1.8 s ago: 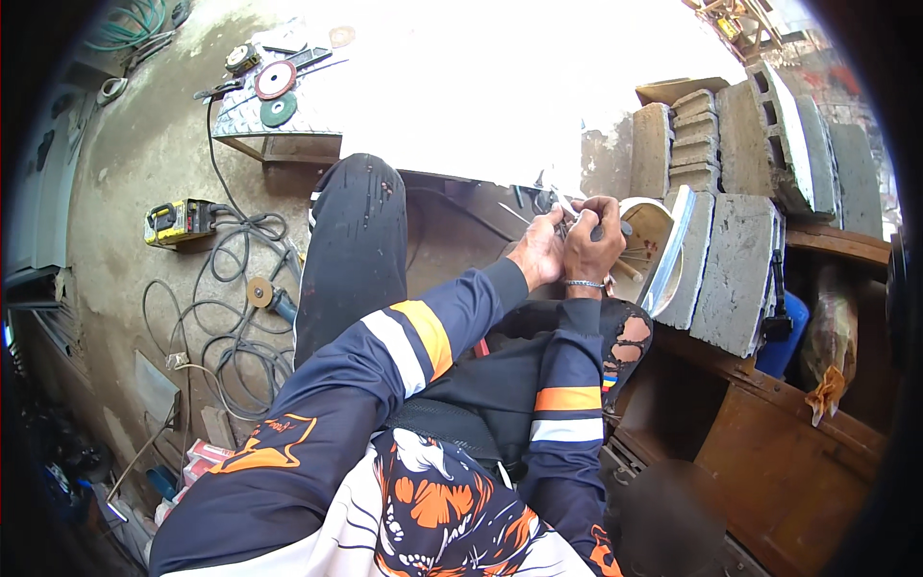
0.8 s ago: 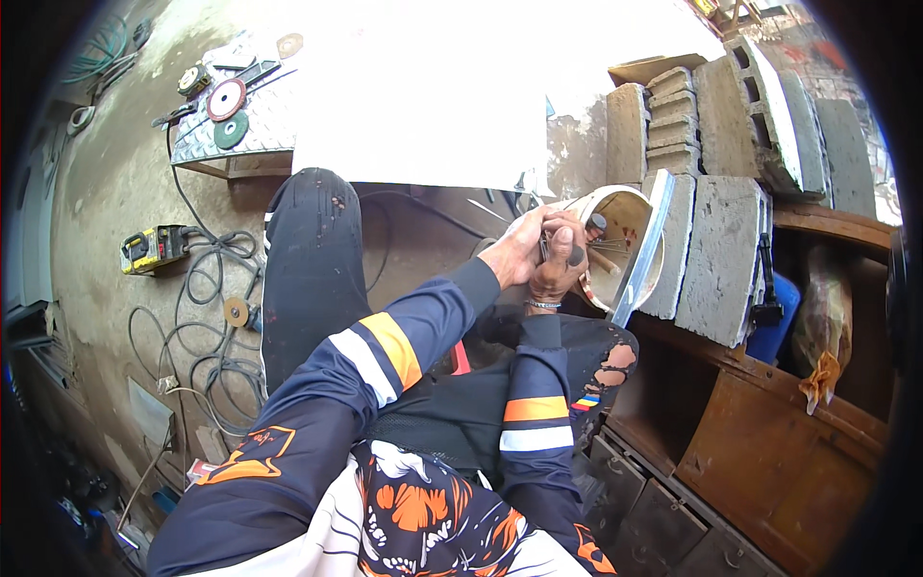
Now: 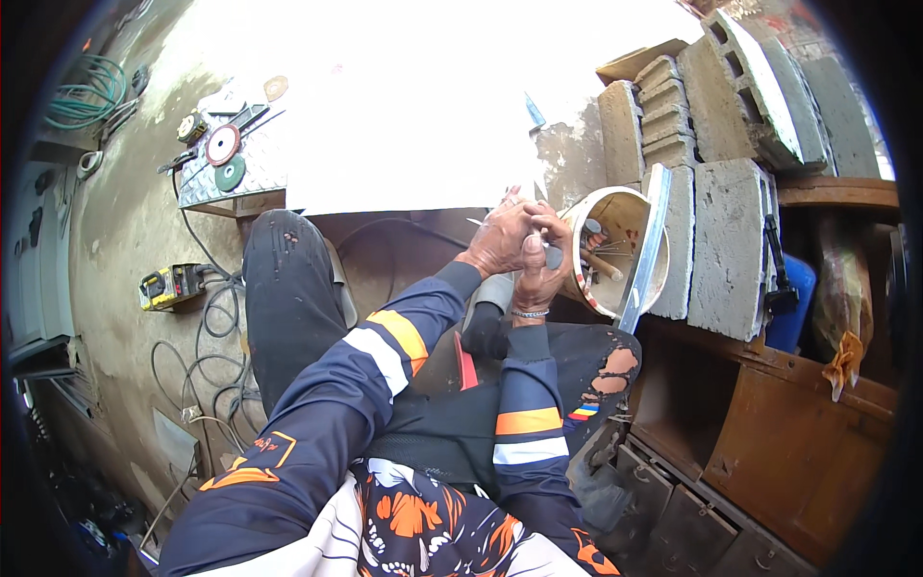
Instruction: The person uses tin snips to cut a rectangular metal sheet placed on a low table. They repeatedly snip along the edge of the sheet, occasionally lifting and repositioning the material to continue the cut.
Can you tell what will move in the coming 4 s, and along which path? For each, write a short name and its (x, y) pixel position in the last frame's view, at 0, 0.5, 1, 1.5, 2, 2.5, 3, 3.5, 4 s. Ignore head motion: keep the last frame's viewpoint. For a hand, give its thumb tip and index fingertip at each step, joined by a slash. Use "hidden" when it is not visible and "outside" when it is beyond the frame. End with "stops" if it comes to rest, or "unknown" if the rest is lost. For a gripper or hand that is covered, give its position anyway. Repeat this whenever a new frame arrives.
tin snips: (545, 242) (550, 213) (542, 217) (535, 223) (520, 217) (503, 209) (519, 177) (515, 147) (509, 142)
rectangular metal sheet: (412, 123) (399, 120) (403, 121) (415, 109) (405, 109) (391, 125) (384, 130) (385, 121) (384, 119)
left hand: (544, 240)/(547, 222) (550, 211)/(544, 203) (549, 210)/(542, 205) (524, 227)/(523, 189) (435, 197)/(433, 184) (430, 200)/(423, 190) (440, 196)/(425, 195) stops
right hand: (534, 232)/(533, 225) (576, 179)/(554, 205) (561, 182)/(541, 209) (541, 198)/(527, 216) (540, 206)/(526, 214) (500, 209)/(501, 204) (521, 156)/(510, 166) (517, 117)/(510, 136) (509, 108)/(504, 129)

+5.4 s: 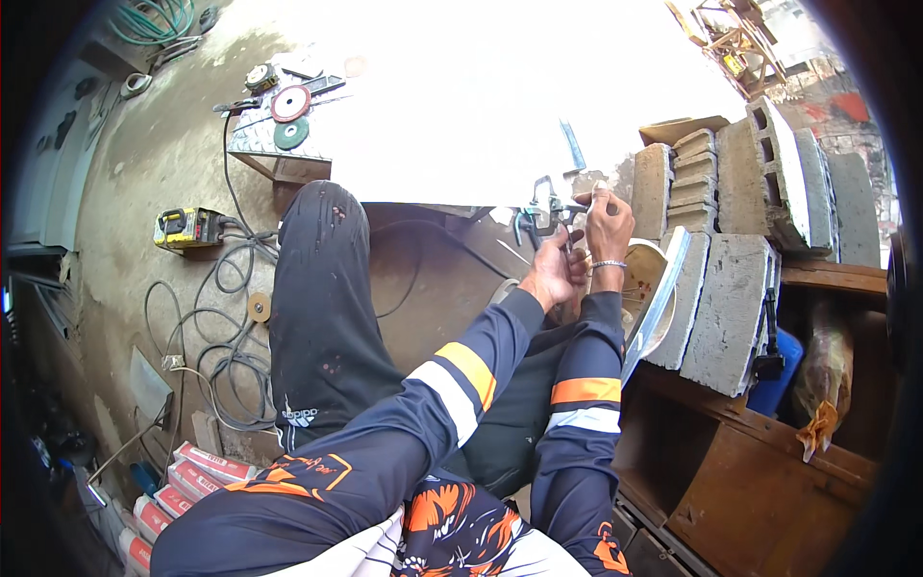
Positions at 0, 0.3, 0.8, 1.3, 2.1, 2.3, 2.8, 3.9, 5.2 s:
tin snips: (549, 212) (531, 208) (497, 217) (498, 219) (508, 191) (511, 184) (513, 184) (500, 211) (469, 206)
left hand: (557, 218)/(576, 230) (536, 209)/(564, 231) (524, 214)/(536, 223) (500, 229)/(507, 234) (537, 209)/(530, 204) (544, 197)/(537, 191) (547, 196)/(541, 186) (508, 216)/(533, 210) (481, 243)/(474, 207)
right hand: (595, 182)/(577, 197) (583, 192)/(563, 204) (543, 224)/(528, 226) (524, 219)/(509, 230) (545, 181)/(527, 211) (551, 157)/(534, 187) (553, 155)/(536, 181) (539, 212)/(531, 209) (513, 211)/(493, 240)

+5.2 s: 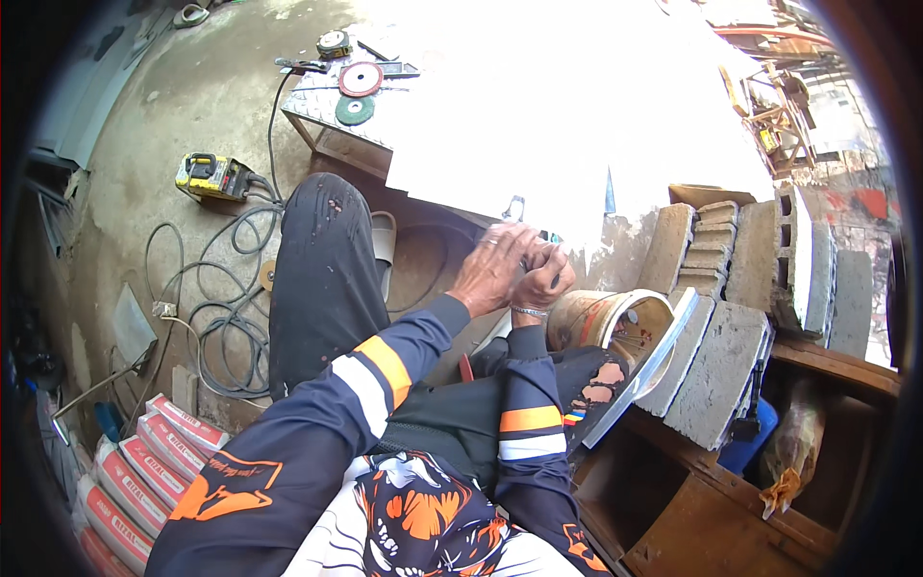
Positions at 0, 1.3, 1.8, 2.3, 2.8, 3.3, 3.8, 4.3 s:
tin snips: (522, 228) (535, 206) (520, 223) (521, 225) (495, 219) (486, 214) (495, 214) (500, 191)
left hand: (523, 265)/(526, 230) (563, 223)/(558, 213) (520, 226)/(542, 235) (524, 223)/(541, 251) (504, 217)/(522, 223) (503, 220)/(519, 229) (528, 237)/(527, 214) (543, 208)/(534, 191)
right hand: (566, 244)/(539, 266) (579, 185)/(564, 213) (552, 233)/(557, 235) (562, 226)/(553, 227) (529, 223)/(526, 225) (524, 215)/(505, 224) (530, 212)/(511, 224) (547, 159)/(531, 185)

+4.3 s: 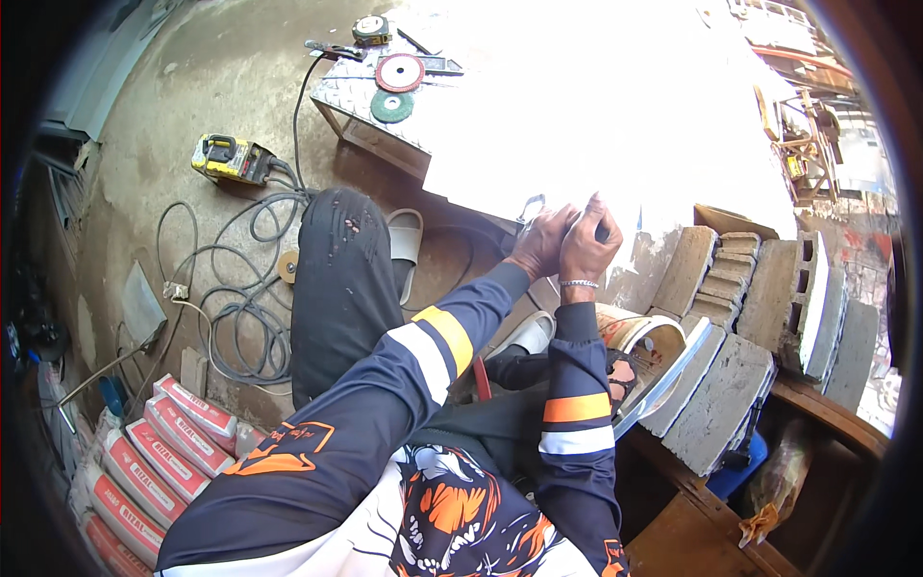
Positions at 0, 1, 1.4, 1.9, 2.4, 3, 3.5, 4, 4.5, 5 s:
tin snips: (545, 218) (538, 240) (535, 240) (526, 237) (510, 230) (510, 228) (508, 225) (517, 201) (523, 194) (510, 220)
left hand: (584, 239)/(577, 220) (536, 236)/(544, 238) (539, 237)/(556, 243) (539, 232)/(565, 250) (523, 226)/(537, 240) (521, 233)/(536, 243) (535, 248)/(537, 221) (561, 221)/(554, 208) (558, 212)/(554, 190) (507, 210)/(527, 209)
right hand: (600, 196)/(579, 218) (575, 244)/(573, 248) (569, 250)/(564, 246) (574, 243)/(563, 240) (546, 244)/(538, 242) (529, 232)/(514, 235) (545, 236)/(523, 241) (575, 171)/(550, 203) (570, 159)/(547, 191) (537, 201)/(535, 208)

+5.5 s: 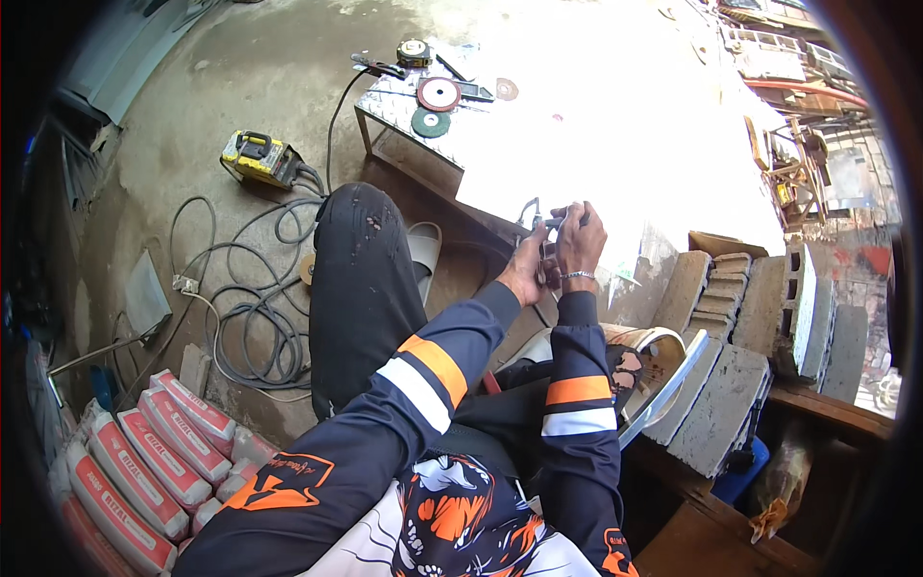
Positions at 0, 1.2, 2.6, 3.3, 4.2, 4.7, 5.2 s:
tin snips: (539, 225) (511, 214) (522, 217) (526, 222) (546, 240) (551, 234) (553, 223)
left hand: (543, 221)/(565, 235) (533, 235)/(534, 210) (518, 220)/(517, 214) (527, 218)/(540, 232) (545, 258)/(540, 253) (588, 256)/(578, 235) (583, 240)/(575, 239)
right hand: (576, 204)/(563, 215) (548, 207)/(524, 227) (548, 183)/(540, 198) (564, 203)/(555, 210) (581, 235)/(561, 241) (596, 250)/(581, 239) (619, 217)/(586, 234)

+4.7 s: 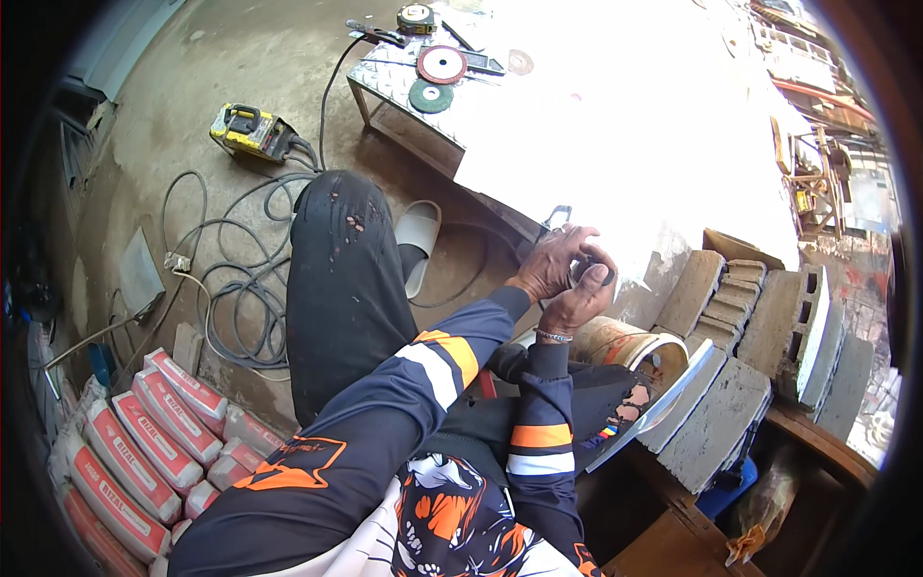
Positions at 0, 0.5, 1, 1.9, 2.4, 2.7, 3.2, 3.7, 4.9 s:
tin snips: (562, 237) (567, 224) (580, 208) (567, 235) (565, 232) (581, 243) (577, 243) (576, 250) (593, 218)
left hand: (601, 265)/(593, 239) (597, 245)/(588, 242) (615, 229)/(607, 219) (569, 225)/(589, 229) (574, 231)/(598, 253) (586, 248)/(610, 249) (585, 247)/(605, 251) (572, 274)/(577, 272) (637, 234)/(633, 218)
right hand: (611, 266)/(596, 247) (641, 230)/(602, 243) (650, 174)/(617, 189) (608, 230)/(591, 235) (629, 221)/(604, 231) (634, 246)/(611, 251) (607, 256)/(596, 255) (622, 258)/(591, 264) (663, 187)/(644, 205)

